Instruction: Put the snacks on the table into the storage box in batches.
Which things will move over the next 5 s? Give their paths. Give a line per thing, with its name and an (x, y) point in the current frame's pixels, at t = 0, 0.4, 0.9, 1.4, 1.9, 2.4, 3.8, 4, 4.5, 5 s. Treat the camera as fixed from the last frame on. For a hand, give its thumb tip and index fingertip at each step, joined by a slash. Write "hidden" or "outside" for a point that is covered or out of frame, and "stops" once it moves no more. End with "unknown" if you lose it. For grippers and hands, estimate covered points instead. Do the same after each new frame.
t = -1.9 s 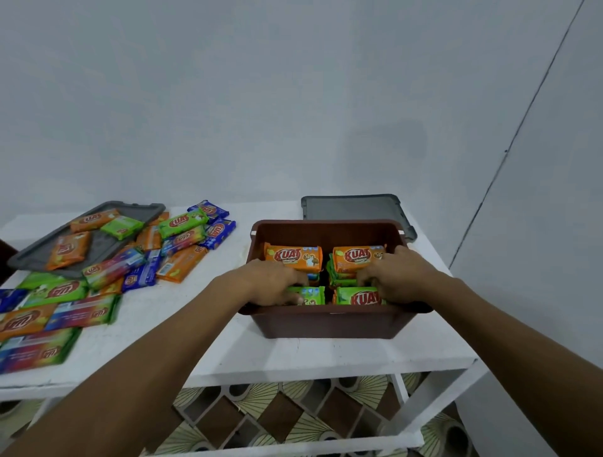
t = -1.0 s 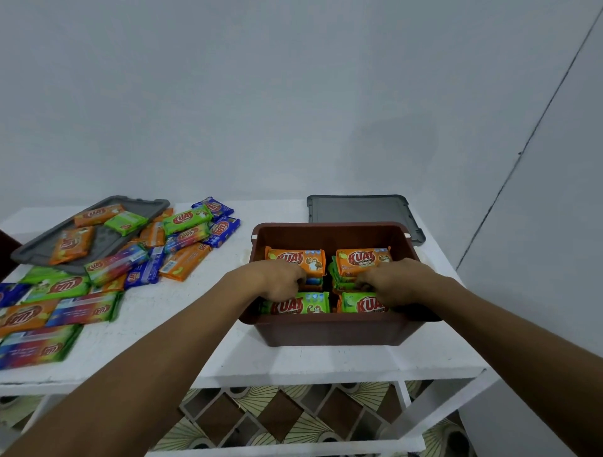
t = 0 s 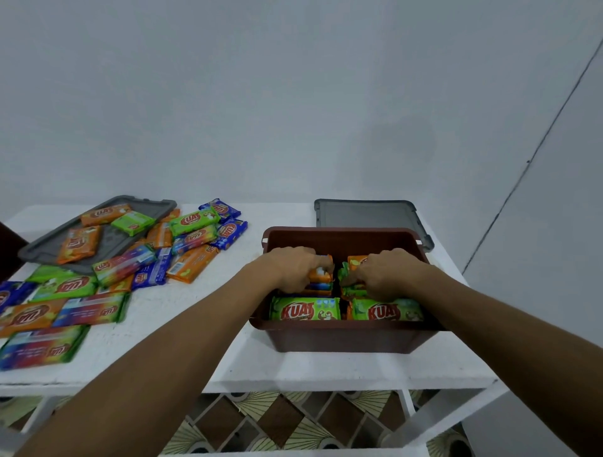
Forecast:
rainbow snack packet: (124, 265) (124, 265) (124, 265) (125, 254) (111, 245) (169, 226) (313, 262) (312, 263) (306, 261) (306, 261)
rainbow snack packet: (194, 238) (194, 238) (189, 237) (185, 235) (189, 241) (235, 215) (373, 262) stops
left hand: (309, 279)/(332, 266) (308, 285)/(337, 267) (229, 238)/(233, 230) (137, 263)/(139, 248) (119, 227)/(127, 236) (178, 217)/(183, 213) (317, 279)/(318, 248) (317, 280)/(314, 250) (255, 249)/(257, 232) (161, 290)/(153, 259)
right hand: (365, 277)/(337, 279) (368, 274)/(337, 278) (290, 220)/(281, 225) (200, 240)/(194, 234) (181, 252)/(191, 230) (228, 208)/(230, 190) (366, 278)/(366, 251) (364, 279)/(371, 254) (324, 245)/(324, 239) (223, 243)/(214, 238)

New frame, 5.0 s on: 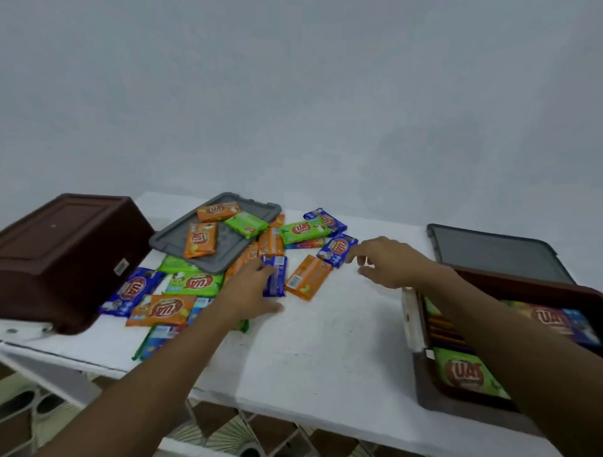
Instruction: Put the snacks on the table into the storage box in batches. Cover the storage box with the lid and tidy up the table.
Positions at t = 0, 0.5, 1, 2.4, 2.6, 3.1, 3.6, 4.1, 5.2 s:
gray box lid: (495, 253) (495, 253) (495, 253) (495, 253) (495, 253) (495, 253) (495, 253) (482, 263) (467, 300)
blue snack packet: (274, 275) (265, 259) (266, 264) (475, 365) (476, 369) (471, 372) stops
blue snack packet: (337, 249) (336, 249) (345, 257) (559, 378) (563, 383) (569, 391) stops
left hand: (286, 306)/(274, 268) (267, 267)/(276, 254) (262, 259)/(262, 250) (504, 354)/(497, 352) (501, 354)/(490, 360) (499, 333)/(493, 328) (488, 241)/(481, 246) (464, 239)/(444, 241) (444, 285)/(424, 261)
right hand: (358, 267)/(346, 260) (348, 268)/(322, 248) (326, 269)/(349, 230) (576, 377)/(535, 354) (591, 374)/(542, 359) (582, 345)/(550, 332) (586, 257)/(566, 248) (556, 259)/(561, 253) outside

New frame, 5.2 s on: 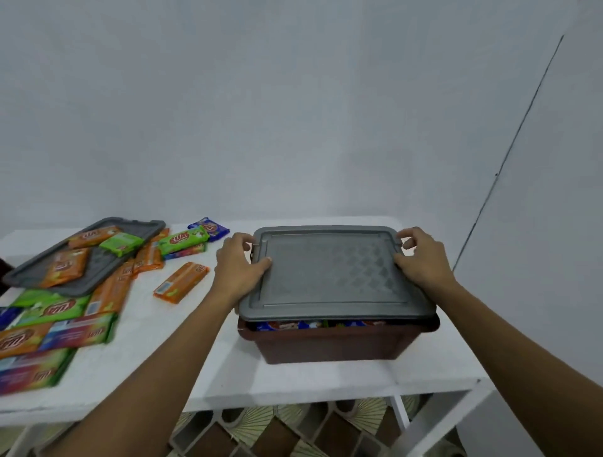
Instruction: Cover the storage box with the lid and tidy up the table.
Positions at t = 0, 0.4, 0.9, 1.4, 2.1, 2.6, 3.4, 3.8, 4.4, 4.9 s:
brown storage box: (334, 330) (334, 329) (331, 294) (329, 289) (329, 293) (351, 294) (369, 272) stops
gray box lid: (333, 272) (335, 282) (331, 255) (329, 249) (329, 252) (353, 251) (357, 233) stops
gray box lid: (87, 256) (87, 256) (87, 256) (87, 256) (87, 256) (87, 256) (87, 256) (87, 256) (111, 253) (114, 251)
rainbow snack packet: (33, 370) (33, 370) (33, 370) (33, 370) (33, 370) (33, 370) (33, 370) (33, 370) (91, 355) (141, 327)
rainbow snack packet: (79, 331) (79, 331) (79, 331) (79, 331) (79, 331) (79, 331) (79, 331) (79, 331) (137, 317) (191, 298)
orange snack packet: (22, 340) (22, 340) (22, 340) (22, 340) (22, 340) (22, 340) (22, 340) (22, 340) (96, 323) (136, 300)
orange snack packet: (181, 282) (181, 282) (181, 282) (181, 282) (181, 282) (181, 282) (181, 282) (181, 282) (181, 282) (214, 269)
orange snack packet: (111, 289) (111, 289) (111, 289) (111, 289) (111, 289) (111, 289) (111, 289) (111, 289) (155, 287) (196, 272)
green snack packet: (53, 310) (53, 310) (53, 310) (53, 310) (53, 310) (53, 310) (53, 310) (53, 310) (108, 298) (153, 277)
blue snack packet: (8, 317) (8, 317) (8, 317) (8, 317) (8, 317) (8, 317) (8, 317) outside (63, 301) (95, 300)
left hand: (271, 257)/(255, 241) (271, 280)/(246, 267) (278, 250)/(250, 236) (289, 248)/(265, 235) (295, 252)/(269, 234) (313, 238)/(290, 228) (164, 291)/(168, 274) (6, 340)/(2, 312) (83, 320)/(78, 289) (85, 316)/(89, 286)
right hand: (395, 254)/(396, 238) (399, 267)/(406, 268) (387, 245)/(394, 253) (379, 241)/(394, 238) (403, 255)/(402, 238) (350, 254)/(354, 245) (236, 282)/(233, 268) (35, 358)/(62, 319) (52, 372)/(92, 318) (102, 341)/(142, 296)

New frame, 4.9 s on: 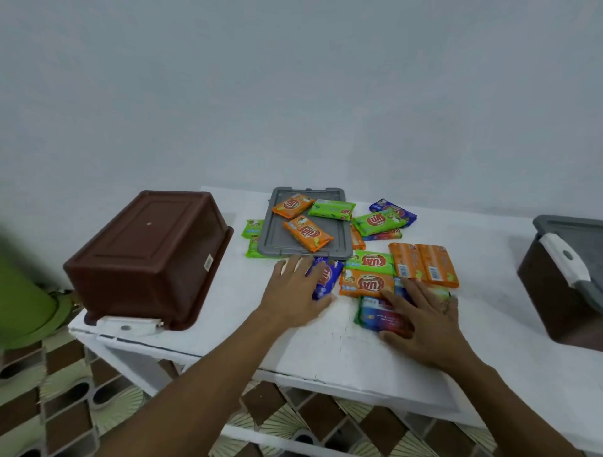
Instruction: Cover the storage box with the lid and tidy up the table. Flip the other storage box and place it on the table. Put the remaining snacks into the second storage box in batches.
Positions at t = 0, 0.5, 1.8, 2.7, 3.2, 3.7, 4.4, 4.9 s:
brown storage box: (151, 256) (155, 257) (203, 281) (221, 280) stops
gray box lid: (307, 222) (297, 212) stops
orange snack packet: (293, 205) (293, 205) (293, 205) (293, 205) (292, 204) (298, 194) (194, 218) (191, 267)
orange snack packet: (307, 233) (307, 233) (307, 233) (307, 233) (305, 230) (326, 216) (226, 235) (239, 271)
left hand: (333, 294)/(323, 261) (181, 268)/(168, 226) (111, 229)/(120, 204) (206, 201)/(215, 193) (286, 210)/(285, 201) (287, 207)/(291, 179) (182, 236)/(201, 196) (178, 275)/(205, 246)
right hand: (384, 332)/(384, 284) (265, 285)/(264, 257) (251, 236)/(255, 246) (294, 218)/(297, 240) (295, 242)/(316, 219) (316, 209)/(325, 203) (222, 224)/(221, 214) (237, 243)/(241, 241)

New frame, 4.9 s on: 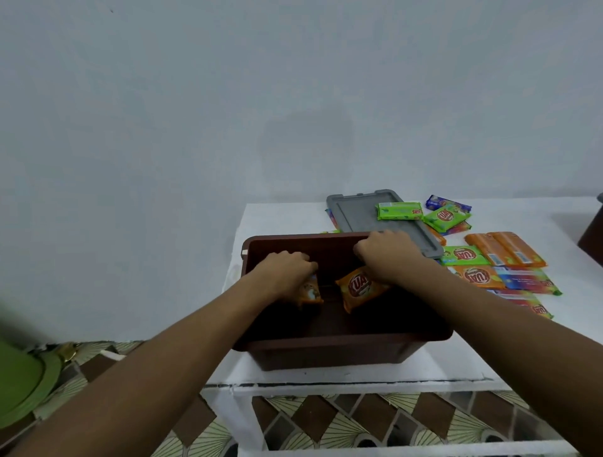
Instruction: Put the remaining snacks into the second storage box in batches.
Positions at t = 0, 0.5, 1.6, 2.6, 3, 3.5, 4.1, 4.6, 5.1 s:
orange snack packet: (362, 285) (349, 293) (359, 298) stops
green snack packet: (399, 211) (399, 211) (405, 207) (366, 184) (310, 244) (303, 329) (297, 330) stops
green snack packet: (446, 218) (446, 218) (446, 218) (436, 196) (388, 247) (354, 331) (366, 332) stops
left hand: (301, 301)/(314, 266) (295, 298)/(306, 276) (399, 228)/(395, 213) (380, 174)/(370, 179) (329, 233)/(328, 230) (301, 328)/(300, 325) (325, 294)/(328, 292) (492, 271)/(486, 264) (510, 301)/(506, 281)
right hand: (362, 258)/(362, 254) (354, 296)/(345, 271) (477, 230)/(458, 219) (432, 212)/(435, 194) (373, 247)/(370, 245) (367, 322)/(356, 316) (426, 258)/(408, 258) (532, 331)/(517, 296) (551, 291)/(540, 273)

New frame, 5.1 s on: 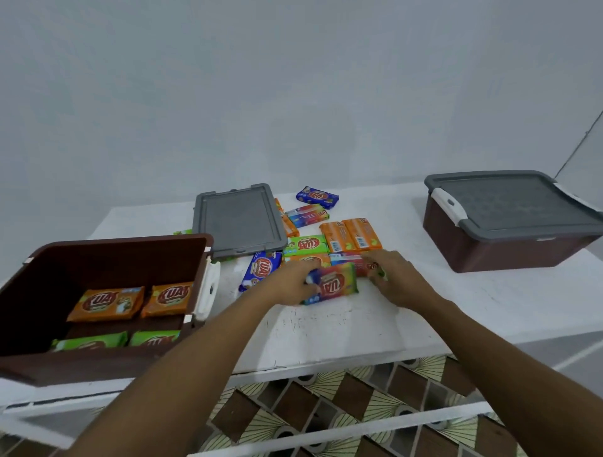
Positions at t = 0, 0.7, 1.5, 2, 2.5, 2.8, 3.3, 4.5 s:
rainbow snack packet: (330, 283) (308, 296) (252, 234) (84, 292) (109, 301) (114, 297) (104, 297) (104, 297)
rainbow snack packet: (356, 263) (370, 272) (327, 255) (154, 268) (152, 297) (162, 293) (169, 292) (169, 292)
orange snack packet: (309, 261) (309, 261) (309, 261) (309, 261) (309, 261) (309, 261) hidden (309, 283)
orange snack packet: (363, 235) (363, 235) (363, 235) (363, 235) (363, 235) (363, 235) (363, 235) (377, 252)
left hand: (319, 287)/(325, 268) (312, 300)/(306, 278) (248, 225)/(239, 198) (77, 284)/(78, 274) (96, 318)/(118, 277) (93, 308)/(121, 275) (154, 262)/(145, 254) (334, 299)/(319, 284)
right hand: (367, 273)/(363, 257) (386, 255)/(379, 249) (321, 240)/(326, 225) (154, 252)/(158, 245) (150, 295)/(154, 268) (170, 292)/(169, 271) (257, 251)/(259, 244) (383, 261)/(391, 254)

